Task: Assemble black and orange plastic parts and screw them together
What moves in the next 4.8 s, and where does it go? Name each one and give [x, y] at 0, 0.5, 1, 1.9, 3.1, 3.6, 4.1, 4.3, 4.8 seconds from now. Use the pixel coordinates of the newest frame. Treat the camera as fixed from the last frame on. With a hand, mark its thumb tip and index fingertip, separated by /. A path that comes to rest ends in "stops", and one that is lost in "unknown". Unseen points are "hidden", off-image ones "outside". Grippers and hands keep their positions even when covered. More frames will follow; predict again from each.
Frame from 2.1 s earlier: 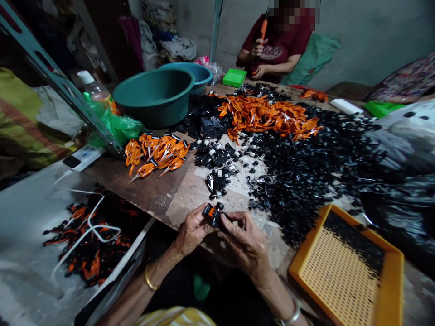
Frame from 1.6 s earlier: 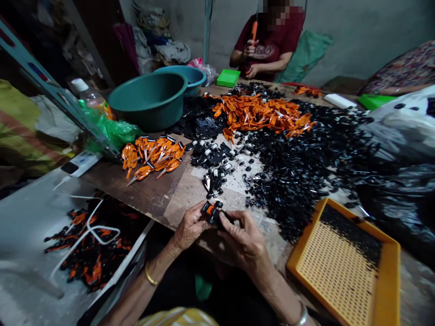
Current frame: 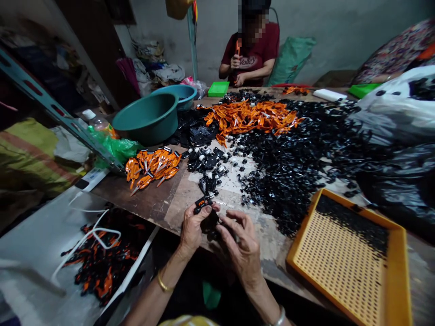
black and orange toy car: [206, 212] [220, 220] [231, 224] [271, 250] [274, 249] [273, 247] [272, 248] stops
left hand: [212, 206]/[214, 204] [234, 237]/[237, 215] [255, 232]/[254, 240] [284, 240]/[278, 248] [283, 236]/[280, 244] [283, 232]/[279, 241] [282, 229]/[277, 238] [280, 227]/[277, 237] [279, 227]/[276, 236]
right hand: [221, 227]/[218, 216] [234, 241]/[231, 223] [221, 236]/[217, 214] unknown

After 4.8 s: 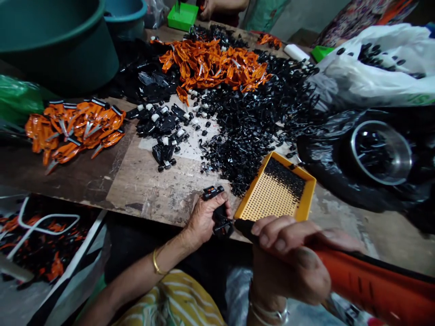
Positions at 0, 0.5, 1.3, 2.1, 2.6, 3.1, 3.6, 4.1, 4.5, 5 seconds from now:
orange electric screwdriver: [353, 276] [382, 269] outside outside outside outside outside outside [383, 314] [380, 307]
right hand: [302, 246]/[294, 249] [316, 238]/[329, 223] [392, 261]/[388, 264] [416, 276]/outside [396, 257]/[397, 267] [381, 249]/[393, 248] [378, 244]/[379, 247] [424, 309]/outside [318, 271]/[314, 273] [321, 270]/[312, 275]

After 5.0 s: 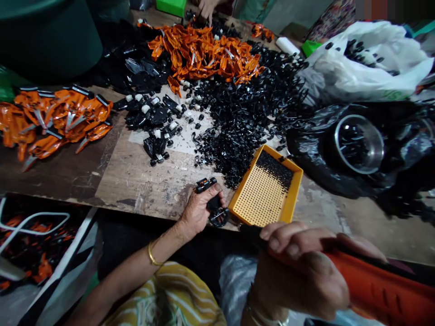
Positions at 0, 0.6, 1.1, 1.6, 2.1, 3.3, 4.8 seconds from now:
black and orange toy car: [213, 203] [215, 202] [216, 201] [215, 219] [214, 221] [213, 216] [207, 200]
orange electric screwdriver: [360, 281] [355, 278] [350, 273] [382, 286] [399, 302] [395, 306] [365, 286]
left hand: [222, 185]/[220, 191] [226, 189]/[224, 194] [228, 189]/[225, 193] [234, 217]/[230, 212] [232, 217]/[227, 212] [232, 222]/[223, 212] [220, 192]/[213, 189]
right hand: [309, 252]/[301, 257] [301, 246]/[293, 251] [298, 245]/[308, 241] [360, 271]/[337, 272] [370, 285]/[329, 280] [371, 289]/[340, 291] [310, 252]/[313, 252]

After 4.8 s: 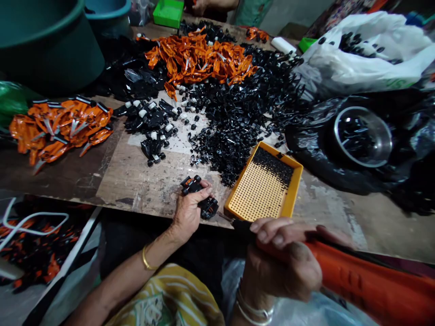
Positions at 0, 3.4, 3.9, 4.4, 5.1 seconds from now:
black plastic car chassis: hidden hidden [168, 179] [161, 183] [173, 191]
left hand: [213, 189]/[206, 186] [193, 138]/[192, 135] [163, 189]/[161, 184] [158, 198]/[162, 179] [165, 186]/[171, 184]

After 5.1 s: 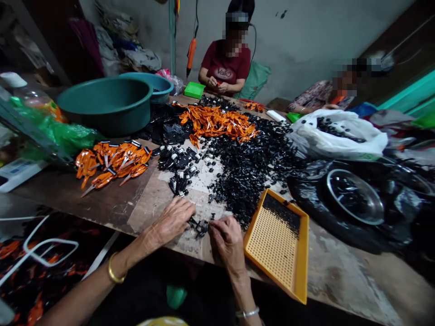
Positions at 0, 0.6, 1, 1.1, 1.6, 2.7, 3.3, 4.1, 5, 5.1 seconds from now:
black plastic car chassis: [196, 225] [195, 216] [189, 206] [190, 212] [195, 221] [192, 233] [186, 223] [191, 223] [189, 225] [188, 228]
small black wheel axle: hidden hidden hidden [208, 194] [202, 220] [209, 216] [200, 222] [201, 222] hidden hidden
left hand: [189, 220]/[194, 218] [197, 227]/[190, 218] [188, 211]/[192, 215] [190, 213]/[192, 217] [193, 222]/[192, 224] [188, 236]/[188, 239] [180, 228]/[182, 230] [181, 230]/[184, 229] [187, 228]/[184, 233] [186, 229]/[183, 234]
right hand: [215, 224]/[211, 220] [216, 175]/[215, 169] [213, 177]/[214, 166] [207, 193]/[208, 175] [200, 230]/[196, 208] [209, 222]/[206, 207] [206, 219]/[203, 222] [203, 226]/[203, 213] [190, 234]/[186, 219] [190, 237]/[189, 219]

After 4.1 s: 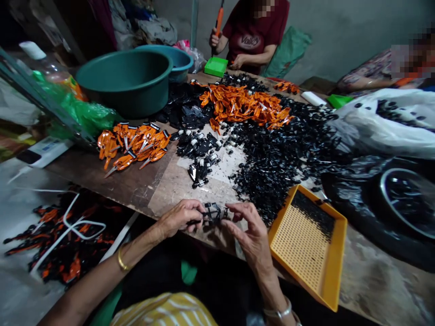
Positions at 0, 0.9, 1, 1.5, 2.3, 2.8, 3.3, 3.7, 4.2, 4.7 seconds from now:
black plastic car chassis: [212, 214] [210, 215] [208, 218] [215, 221] [222, 231] [226, 223] [229, 217] [224, 211] [220, 208] [223, 208]
orange plastic car body: hidden hidden hidden hidden hidden hidden hidden [173, 177] [201, 201] [203, 200]
left hand: [202, 219]/[204, 218] [208, 218]/[203, 223] [206, 219]/[203, 223] [209, 228]/[207, 232] [214, 237]/[210, 232] [187, 179]/[190, 170] [159, 137]/[162, 136] [168, 176]/[164, 159] [200, 205]/[192, 186] [203, 203]/[196, 185]
right hand: [226, 218]/[226, 205] [211, 225]/[208, 209] [212, 228]/[211, 210] [215, 224]/[212, 216] [219, 223]/[218, 230] unknown

